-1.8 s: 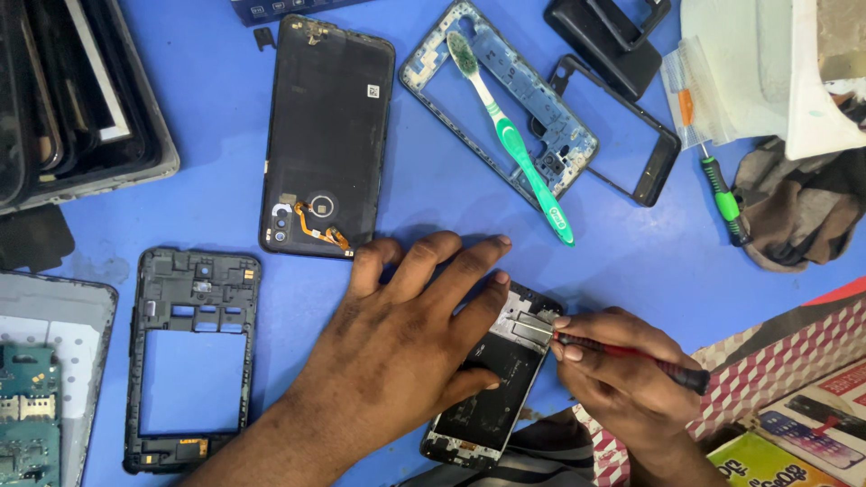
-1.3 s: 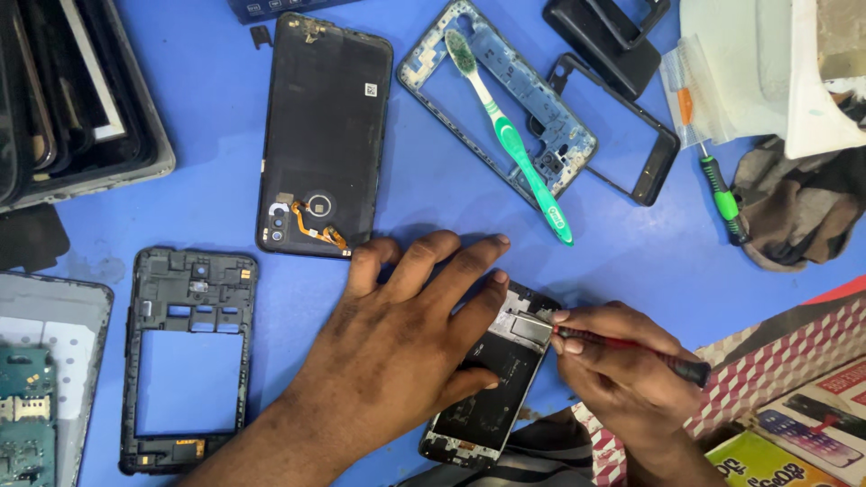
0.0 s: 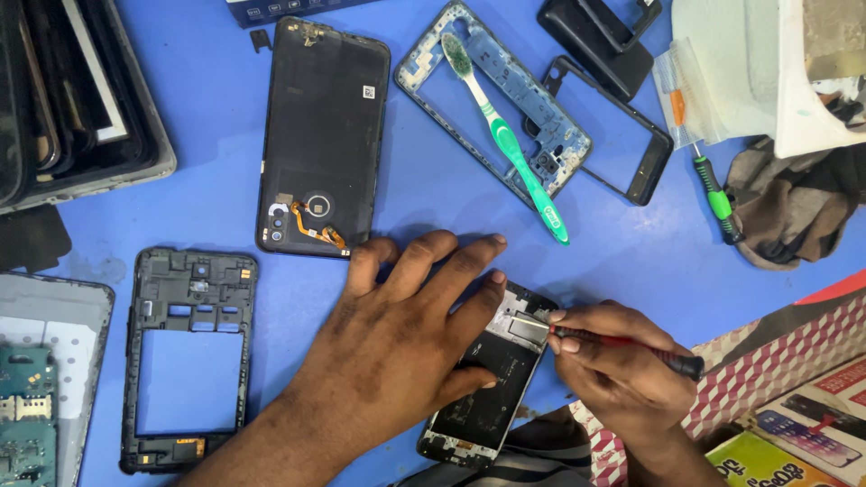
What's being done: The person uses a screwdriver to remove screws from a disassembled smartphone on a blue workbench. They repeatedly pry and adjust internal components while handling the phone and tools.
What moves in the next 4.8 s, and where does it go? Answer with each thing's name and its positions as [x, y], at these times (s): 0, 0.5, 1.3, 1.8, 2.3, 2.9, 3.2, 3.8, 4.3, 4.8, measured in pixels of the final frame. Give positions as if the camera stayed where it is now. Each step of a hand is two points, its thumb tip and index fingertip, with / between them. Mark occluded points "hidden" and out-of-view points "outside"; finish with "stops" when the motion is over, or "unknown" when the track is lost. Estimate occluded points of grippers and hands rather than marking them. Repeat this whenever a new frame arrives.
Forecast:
red and black screwdriver: [606, 342] [607, 356] [617, 373] [610, 365] [664, 340] [623, 339] [617, 343] [621, 339] [601, 345] [603, 346]
black and silver smartphone display chassis: [489, 373] [488, 370] [489, 374] [488, 374] [498, 371] [502, 361] [501, 362] [499, 366] [491, 387] [488, 392]
left hand: [486, 389]/[489, 286] [486, 386]/[489, 285] [487, 389]/[490, 286] [485, 389]/[487, 286] [493, 388]/[499, 282] [503, 378]/[501, 283] [497, 384]/[497, 282] [496, 383]/[496, 281] [486, 393]/[497, 288] [482, 395]/[497, 294]
right hand: [547, 334]/[568, 336] [547, 343]/[570, 344] [549, 358]/[573, 348] [548, 371]/[567, 369] [609, 330]/[642, 343] [569, 343]/[595, 328] [562, 346]/[585, 335] [560, 339]/[583, 332] [548, 337]/[569, 338] [550, 340]/[568, 344]

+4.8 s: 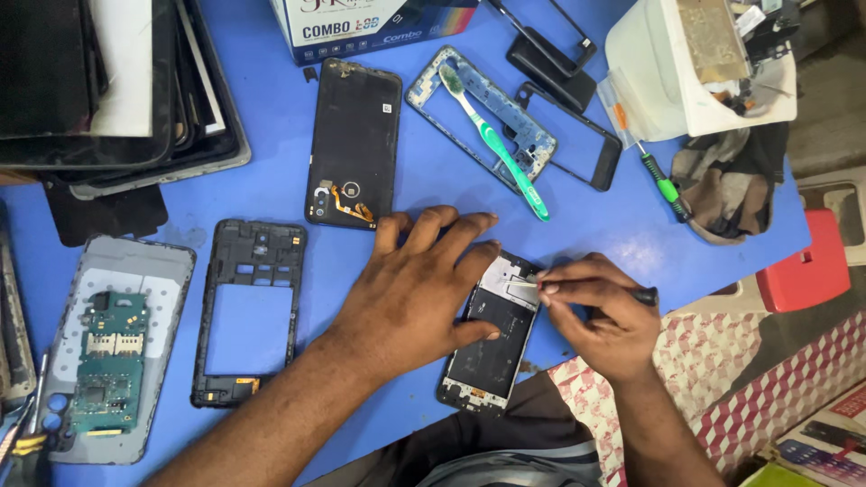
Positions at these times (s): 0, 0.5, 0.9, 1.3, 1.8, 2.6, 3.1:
red and black screwdriver: [585, 289] [591, 289] [586, 289] [585, 285] [594, 267] [683, 307] [669, 328]
black and silver smartphone display chassis: [492, 333] [496, 336] [496, 336] [494, 333] [500, 332] [538, 341] [508, 371]
left hand: [489, 340]/[490, 247] [491, 341]/[494, 249] [491, 340]/[493, 249] [491, 340]/[494, 246] [492, 336]/[496, 244] [540, 426]/[525, 360] [486, 441]/[487, 401]
right hand: [542, 295]/[556, 291] [557, 289]/[568, 284] [544, 289]/[556, 286] [545, 289]/[558, 285] [564, 271]/[574, 267] [663, 302]/[674, 296] [639, 332]/[657, 312]

